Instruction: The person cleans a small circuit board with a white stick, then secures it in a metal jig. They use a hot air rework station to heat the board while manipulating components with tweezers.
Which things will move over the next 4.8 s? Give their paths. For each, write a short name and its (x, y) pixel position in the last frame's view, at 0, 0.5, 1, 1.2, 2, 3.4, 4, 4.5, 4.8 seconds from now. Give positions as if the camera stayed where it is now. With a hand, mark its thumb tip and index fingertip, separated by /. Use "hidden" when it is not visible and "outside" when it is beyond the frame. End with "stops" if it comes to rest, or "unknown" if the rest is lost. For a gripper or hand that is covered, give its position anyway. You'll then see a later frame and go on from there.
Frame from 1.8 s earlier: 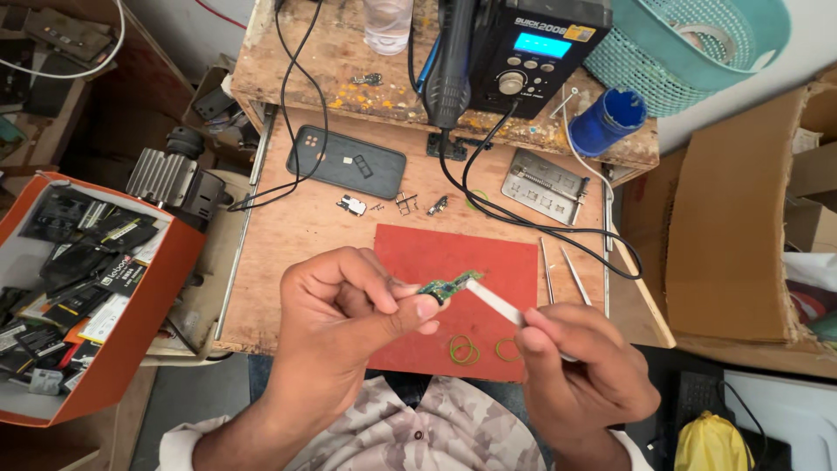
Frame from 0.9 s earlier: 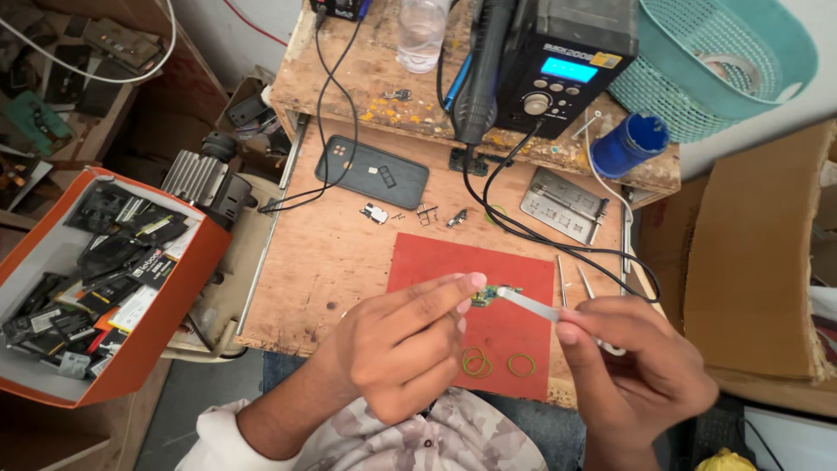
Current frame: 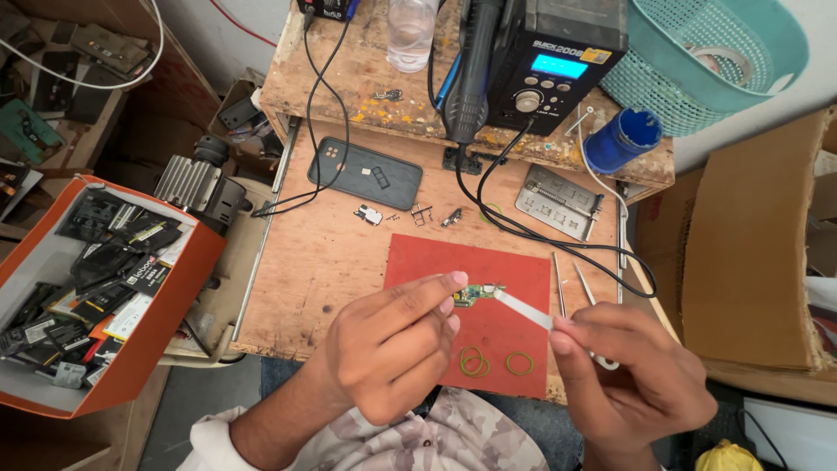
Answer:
small green circuit board: (475, 293) (473, 290) (453, 267) (453, 280) (454, 296) (416, 316) (444, 306) (444, 305) (453, 289)
flat white stick: (549, 323) (544, 324) (582, 252) (559, 264) (574, 290) stops
metal circuit board jig: (558, 201) (558, 201) (558, 201) (558, 201) (558, 201) (432, 274) (437, 276) (438, 276) (432, 279)
left hand: (456, 312)/(433, 328) (457, 314)/(438, 324) (430, 277)/(425, 279) (435, 287)/(432, 281) (436, 290)/(439, 284) (401, 303)/(411, 299) (427, 303)/(428, 292) (430, 301)/(431, 282) (409, 303)/(403, 280)
right hand: (558, 322)/(576, 317) (552, 322)/(572, 320) (594, 278)/(600, 259) (563, 265)/(561, 266) (583, 257)/(588, 252) (465, 278)/(455, 260) (465, 318)/(466, 308) (463, 310)/(465, 309) (472, 298)/(474, 294)

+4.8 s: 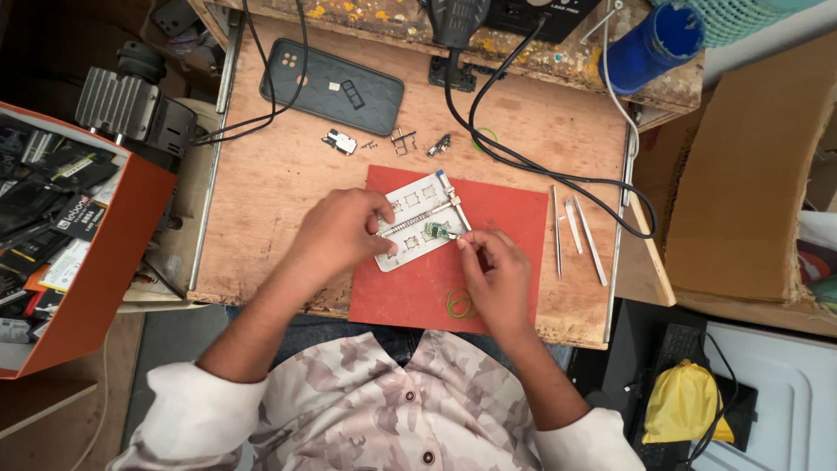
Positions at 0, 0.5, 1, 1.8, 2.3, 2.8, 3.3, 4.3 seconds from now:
small green circuit board: (442, 232) (481, 215) (477, 229) (477, 240) (476, 239) (478, 265) (466, 266) (466, 262)
left hand: (391, 248)/(384, 222) (395, 235)/(393, 228) (391, 236)/(392, 230) (392, 236)/(396, 229) (393, 236)/(397, 229) (395, 237)/(397, 230) (399, 239)/(397, 229) (454, 275)/(451, 260)
right hand: (465, 242)/(467, 237) (504, 217)/(506, 215) (497, 228)/(497, 227) (504, 251)/(504, 247) (487, 256)/(485, 230) (482, 275)/(480, 260) (473, 276)/(478, 259) (471, 278)/(476, 255)

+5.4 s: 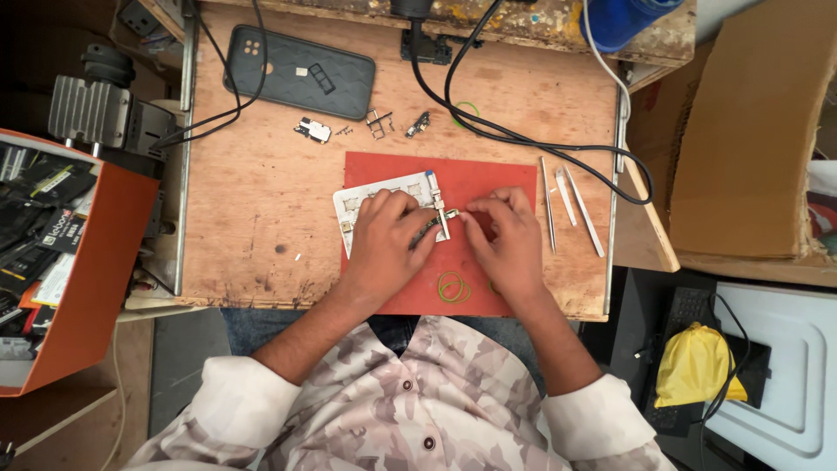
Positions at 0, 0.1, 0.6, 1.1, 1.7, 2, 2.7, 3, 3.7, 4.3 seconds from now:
small green circuit board: (445, 216) (444, 216) (432, 216) (436, 216) (430, 217) (424, 218) (425, 227) (423, 218) (426, 211) (430, 223)
metal circuit board jig: (390, 213) (389, 213) (388, 211) (389, 213) (391, 211) (391, 211) (397, 213) (397, 214) (400, 212) (417, 226)
left hand: (436, 232)/(432, 218) (436, 232)/(433, 220) (430, 226)/(425, 197) (422, 224)/(429, 194) (412, 226)/(429, 198) (406, 230)/(434, 199) (382, 232)/(387, 209) (403, 227)/(406, 205) (412, 217)/(409, 200) (419, 239)/(412, 213)
right hand: (466, 217)/(472, 206) (465, 216)/(472, 206) (458, 229)/(464, 211) (458, 228)/(463, 215) (457, 234)/(462, 224) (465, 238)/(464, 220) (417, 230)/(423, 215) (418, 225)/(428, 213) (442, 225)/(449, 211) (458, 205)/(453, 190)

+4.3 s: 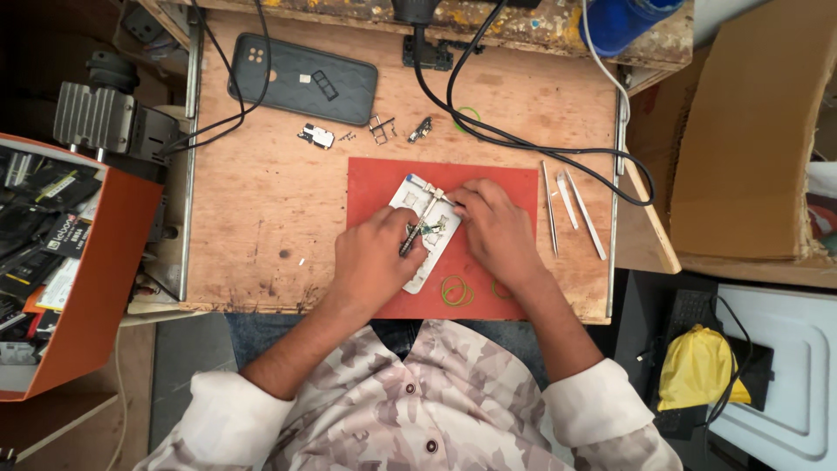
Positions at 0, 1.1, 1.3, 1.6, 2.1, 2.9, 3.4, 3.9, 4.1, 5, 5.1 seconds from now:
small green circuit board: (430, 229) (427, 232) (425, 233) (412, 225) stops
metal circuit board jig: (417, 232) (410, 236) (410, 237) (392, 232) stops
black hot air gun: (415, 9) (415, 9) (415, 9) (415, 9) (415, 9) outside hidden hidden outside (273, 222) (279, 207)
left hand: (420, 245)/(412, 220) (389, 285)/(410, 233) (387, 277)/(406, 225) outside unknown
right hand: (458, 212)/(453, 197) (427, 242)/(431, 227) (433, 238)/(439, 219) (475, 195)/(488, 205) (477, 196)/(484, 189) (502, 193)/(506, 177) (217, 81)/outside unknown

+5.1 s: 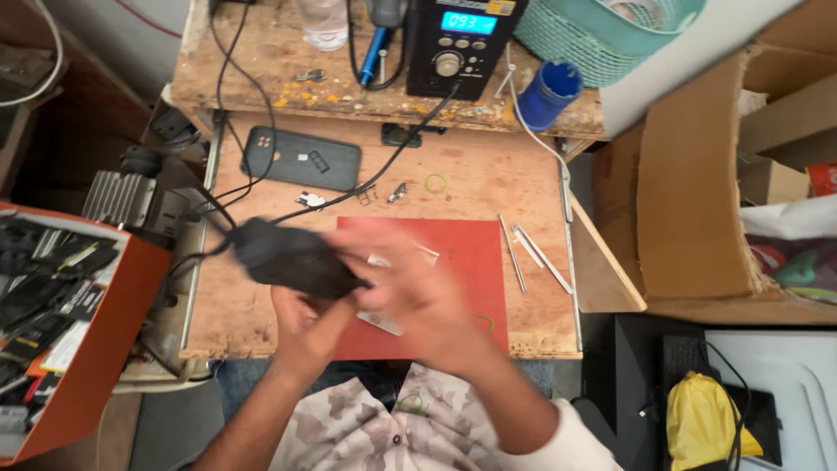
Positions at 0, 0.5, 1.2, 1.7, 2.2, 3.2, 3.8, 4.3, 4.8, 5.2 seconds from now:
black hot air gun: (303, 262) (247, 174) (306, 239) (297, 243) (307, 249) stops
metal tweezers: (511, 253) (512, 264) (468, 285) (458, 345) (445, 338) (439, 336) (438, 333) stops
left hand: (365, 290)/(346, 254) (339, 206)/(305, 151) (366, 241)/(352, 242) (346, 241)/(338, 243) (353, 244)/(346, 245) (361, 246)/(352, 248) stops
right hand: (379, 290)/(380, 228) (512, 277)/(519, 277) (455, 285)/(456, 282) (440, 331)/(446, 326) (433, 328)/(434, 311) (429, 326)/(431, 316) (427, 323)/(429, 313) (429, 320)/(431, 310) stops

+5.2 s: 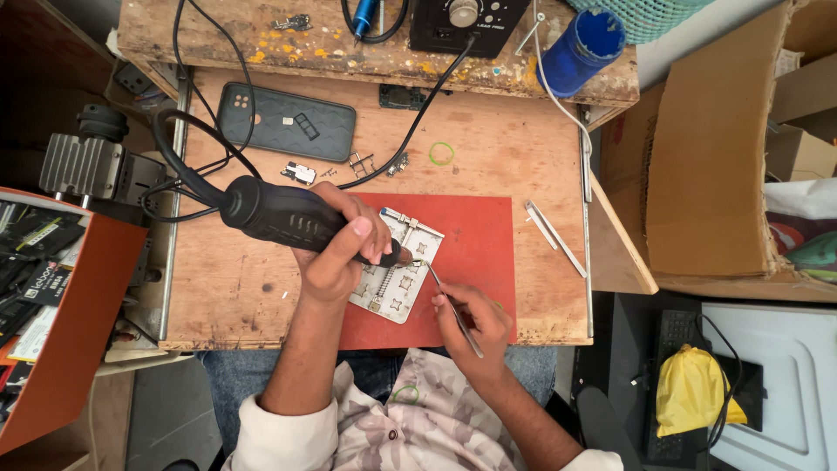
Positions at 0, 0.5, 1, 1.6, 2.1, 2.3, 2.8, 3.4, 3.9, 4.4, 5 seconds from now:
black hot air gun: (306, 221) (305, 221) (305, 222) (314, 220) (319, 223) (317, 223) (319, 220) (328, 229) (325, 226) stops
metal tweezers: (454, 310) (453, 309) (452, 308) (449, 310) (448, 310) (448, 309) (475, 305) hidden hidden hidden hidden
left hand: (363, 222)/(351, 221) (362, 222)/(351, 221) (362, 222)/(351, 221) (369, 222)/(357, 221) (374, 224)/(363, 220) (373, 224)/(362, 222) (375, 219)/(363, 219) (382, 226)/(370, 227) stops
right hand: (442, 297)/(443, 287) (440, 296)/(443, 286) (440, 296)/(442, 288) (437, 297)/(439, 288) (436, 298)/(439, 288) (436, 297)/(437, 287) (471, 283)/(461, 249) (478, 76)/(478, 2) (472, 91)/(478, 8) (464, 99)/(454, 73) (471, 83)/outside

